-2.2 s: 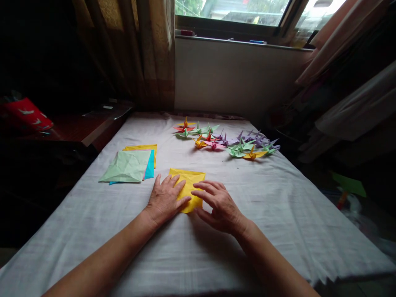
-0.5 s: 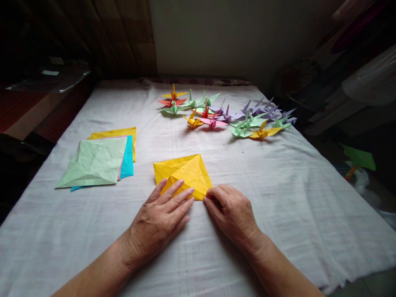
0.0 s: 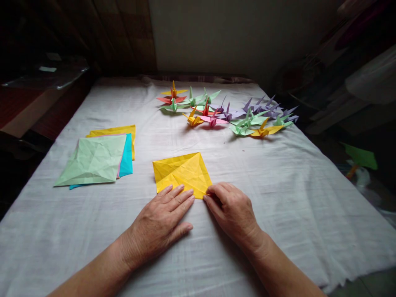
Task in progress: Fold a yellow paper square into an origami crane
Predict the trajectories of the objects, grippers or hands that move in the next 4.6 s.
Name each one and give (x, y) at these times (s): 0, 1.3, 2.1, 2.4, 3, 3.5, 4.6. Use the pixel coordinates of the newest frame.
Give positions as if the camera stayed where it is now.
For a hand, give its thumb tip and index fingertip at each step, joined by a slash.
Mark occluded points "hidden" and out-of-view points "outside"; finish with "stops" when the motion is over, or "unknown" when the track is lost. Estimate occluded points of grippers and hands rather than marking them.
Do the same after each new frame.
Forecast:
yellow origami paper: (183, 175) (184, 176) (184, 173) (185, 175) (187, 178) (179, 184) (173, 178)
left hand: (190, 225)/(195, 199) (166, 214)/(174, 195) (188, 195)/(192, 192) (187, 193)/(190, 193) (167, 192)/(173, 193) (164, 204)/(167, 202) (163, 209)/(164, 204)
right hand: (207, 194)/(209, 199) (214, 196)/(214, 194) (213, 194)/(213, 193) (217, 188)/(213, 187) (215, 185)/(205, 176) (199, 195)/(197, 197) (182, 170)/(185, 171)

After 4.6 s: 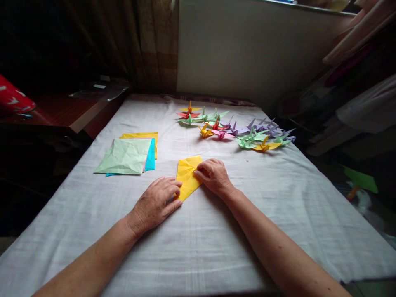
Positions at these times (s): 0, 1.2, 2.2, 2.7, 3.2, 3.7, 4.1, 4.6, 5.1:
left hand: (178, 201)/(179, 198) (182, 200)/(187, 196) (181, 200)/(187, 196) (182, 200)/(188, 196) (181, 201)/(187, 196) (179, 200)/(187, 196) (179, 200)/(187, 196) (181, 202)/(187, 196) (175, 191)/(184, 185)
right hand: (195, 172)/(197, 173) (190, 174)/(197, 172) (195, 169)/(198, 172) (195, 170)/(198, 171) (199, 179)/(207, 161) (207, 173)/(213, 160) (204, 175)/(204, 175) (198, 184)/(199, 182) (197, 185)/(196, 182)

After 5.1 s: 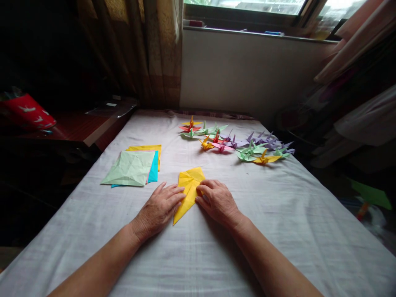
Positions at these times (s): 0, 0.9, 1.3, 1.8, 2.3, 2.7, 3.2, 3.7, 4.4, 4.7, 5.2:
yellow origami paper: (189, 189) (189, 195) (185, 189) (181, 191) (181, 192) (184, 195) (186, 196) (194, 194) (200, 187) stops
left hand: (177, 203)/(185, 197) (177, 184)/(181, 178) (170, 186)/(174, 179) (171, 204)/(174, 195) (176, 203)/(176, 205) (174, 207)/(177, 204) (176, 210)/(183, 206) (177, 210)/(183, 206) (192, 206)/(186, 193) (184, 218)/(187, 189) (183, 197)/(188, 196)
right hand: (198, 197)/(198, 194) (197, 196)/(196, 194) (187, 213)/(188, 203) (190, 207)/(188, 208) (191, 210)/(189, 208) (200, 206)/(196, 205) (201, 206)/(196, 195) (212, 198)/(206, 203) (214, 207)/(208, 208) (216, 204)/(211, 203) (218, 203)/(213, 202)

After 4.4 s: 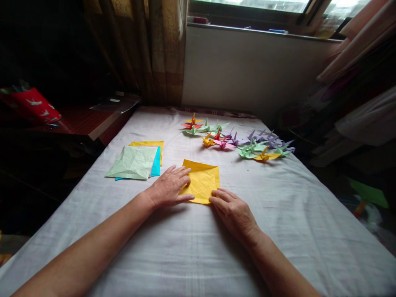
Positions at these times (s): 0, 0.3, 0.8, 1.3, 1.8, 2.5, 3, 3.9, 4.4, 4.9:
left hand: (193, 199)/(187, 188) (186, 211)/(188, 184) (185, 191)/(190, 191) (185, 194)/(189, 193) (188, 194)/(181, 199) (186, 193)/(192, 186) (203, 222)/(209, 203) (201, 221)/(207, 203) (201, 221)/(207, 203) (192, 219)/(200, 201)
right hand: (215, 201)/(209, 201) (217, 197)/(212, 197) (218, 197)/(214, 196) (219, 197)/(217, 198) (220, 199)/(220, 201) (219, 198)/(222, 201) (220, 197)/(221, 200) (219, 197)/(219, 197) stops

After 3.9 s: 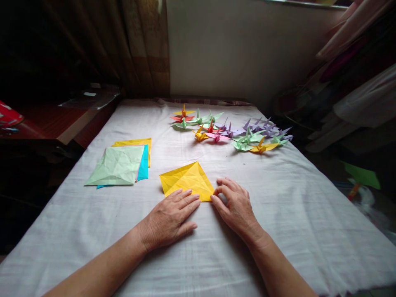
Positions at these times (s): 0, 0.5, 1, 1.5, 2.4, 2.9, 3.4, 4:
left hand: (195, 225)/(201, 203) (196, 225)/(201, 204) (186, 223)/(194, 202) (165, 218)/(173, 203) (174, 187)/(178, 188) (182, 197)/(182, 185) (177, 213)/(181, 189) (177, 212)/(173, 211)
right hand: (214, 196)/(214, 196) (213, 197)/(214, 194) (216, 196)/(216, 195) (216, 195)/(216, 194) (215, 205)/(200, 195) (202, 195)/(197, 198) (203, 189)/(200, 190) (194, 180)/(196, 182)

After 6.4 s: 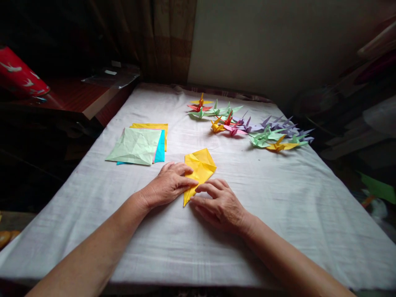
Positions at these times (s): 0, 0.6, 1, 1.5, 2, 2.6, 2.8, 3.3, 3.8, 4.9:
left hand: (191, 185)/(197, 186) (191, 186)/(196, 185) (191, 186)/(197, 185) (191, 187)/(196, 185) (191, 188)/(197, 185) (190, 191)/(197, 184) (190, 190)/(198, 186) (189, 194)/(199, 186) (189, 193)/(198, 186) (185, 170)/(191, 163)
right hand: (197, 205)/(191, 201) (192, 210)/(186, 208) (194, 209)/(187, 206) (191, 212)/(185, 206) (194, 211)/(187, 203) (193, 210)/(185, 202) (191, 214)/(184, 203) (200, 202)/(192, 194) (205, 188)/(204, 172) (201, 187)/(210, 171)

